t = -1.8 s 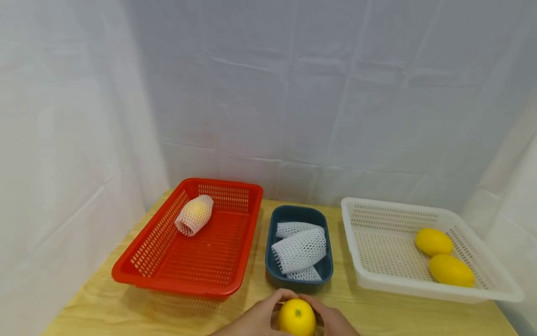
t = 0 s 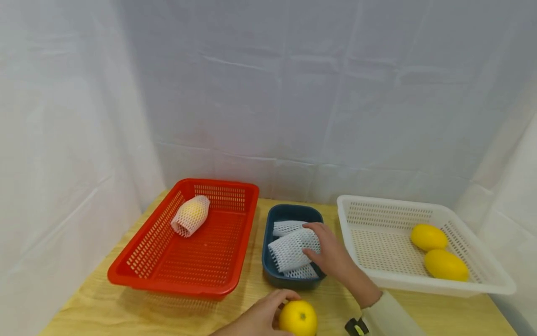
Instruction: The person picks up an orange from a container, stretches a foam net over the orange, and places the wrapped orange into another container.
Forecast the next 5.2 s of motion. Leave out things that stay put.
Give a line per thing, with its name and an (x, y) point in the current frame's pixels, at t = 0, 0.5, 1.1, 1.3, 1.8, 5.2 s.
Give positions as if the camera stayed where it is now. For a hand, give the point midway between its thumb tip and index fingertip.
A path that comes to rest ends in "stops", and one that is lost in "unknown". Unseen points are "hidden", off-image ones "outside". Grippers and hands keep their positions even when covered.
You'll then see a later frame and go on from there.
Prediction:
white foam net sleeve: (294, 249) (294, 249) (293, 252) (292, 245) (293, 249) (303, 298)
left hand: (291, 310) (291, 310) (291, 310) (291, 311) (291, 312) (275, 292)

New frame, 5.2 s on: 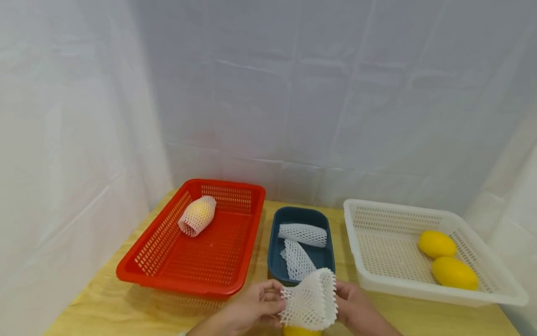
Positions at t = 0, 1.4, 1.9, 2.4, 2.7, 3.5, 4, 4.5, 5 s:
yellow orange: (303, 327) (304, 323) (305, 321) (306, 317) (307, 303) (305, 281) (305, 281) (307, 285) (309, 288)
white foam net sleeve: (309, 301) (304, 320) (305, 320) (306, 315) (308, 299) (305, 277) (307, 278) (309, 282) (310, 285)
left hand: (281, 294) (274, 306) (279, 310) (282, 299) (284, 285) (284, 265) (283, 264) (282, 269) (282, 269)

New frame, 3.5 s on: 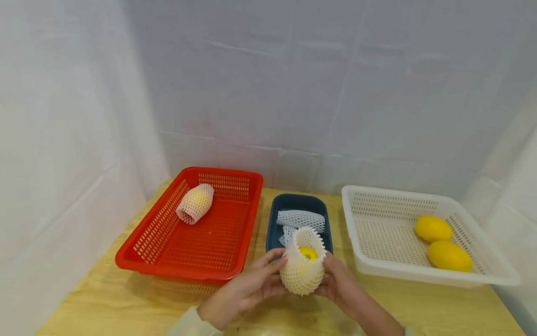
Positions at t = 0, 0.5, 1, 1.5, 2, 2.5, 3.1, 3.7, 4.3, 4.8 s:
yellow orange: (303, 267) (303, 267) (305, 271) (307, 274) (306, 277) (306, 281) (306, 280) (304, 282) (308, 271) (298, 269)
white foam net sleeve: (303, 263) (306, 264) (307, 268) (308, 271) (307, 275) (308, 279) (306, 279) (304, 280) (306, 272) (300, 268)
right hand: (308, 249) (308, 252) (312, 251) (311, 254) (310, 256) (307, 258) (308, 257) (304, 261) (312, 252) (306, 253)

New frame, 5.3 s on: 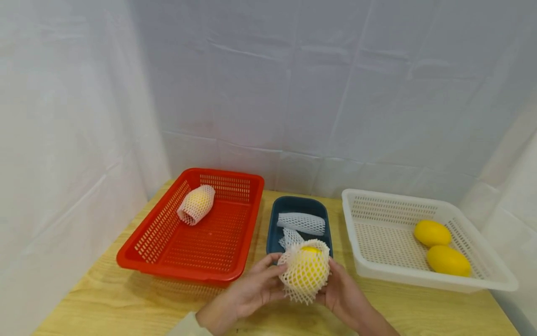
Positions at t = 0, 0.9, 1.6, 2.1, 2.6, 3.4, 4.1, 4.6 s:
yellow orange: (306, 270) (298, 268) (294, 269) (296, 277) (297, 285) (299, 279) (296, 283) (272, 253)
white foam net sleeve: (305, 271) (299, 269) (294, 270) (296, 278) (297, 286) (299, 280) (296, 284) (272, 253)
left hand: (281, 257) (286, 255) (279, 253) (281, 257) (287, 264) (287, 261) (282, 261) (262, 232)
right hand: (312, 255) (305, 260) (303, 260) (301, 262) (301, 271) (306, 265) (299, 263) (284, 248)

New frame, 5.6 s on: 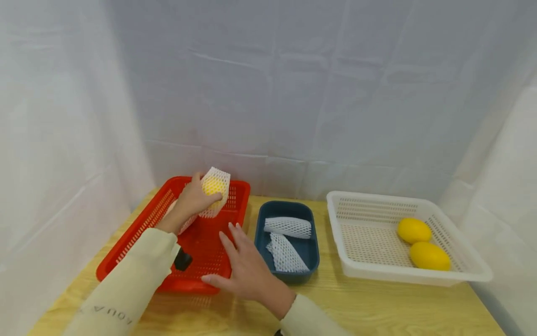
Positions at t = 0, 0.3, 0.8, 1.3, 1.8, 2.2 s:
yellow orange: (213, 191) (212, 203) (215, 214) (218, 215) (223, 214) (223, 215)
white foam net sleeve: (214, 191) (213, 203) (215, 214) (218, 215) (222, 214) (223, 215)
left hand: (209, 184) (207, 194) (207, 204) (211, 204) (208, 198) (210, 186)

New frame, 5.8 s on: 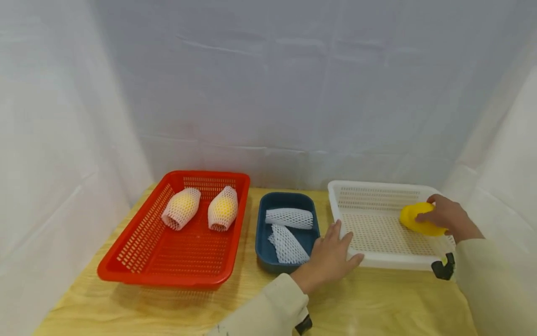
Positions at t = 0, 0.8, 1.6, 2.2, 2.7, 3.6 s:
yellow orange: hidden (381, 201) (300, 253) (292, 288) (287, 300) (289, 302)
left hand: (347, 240) (334, 212) (290, 237) (284, 273) (280, 290) (285, 291)

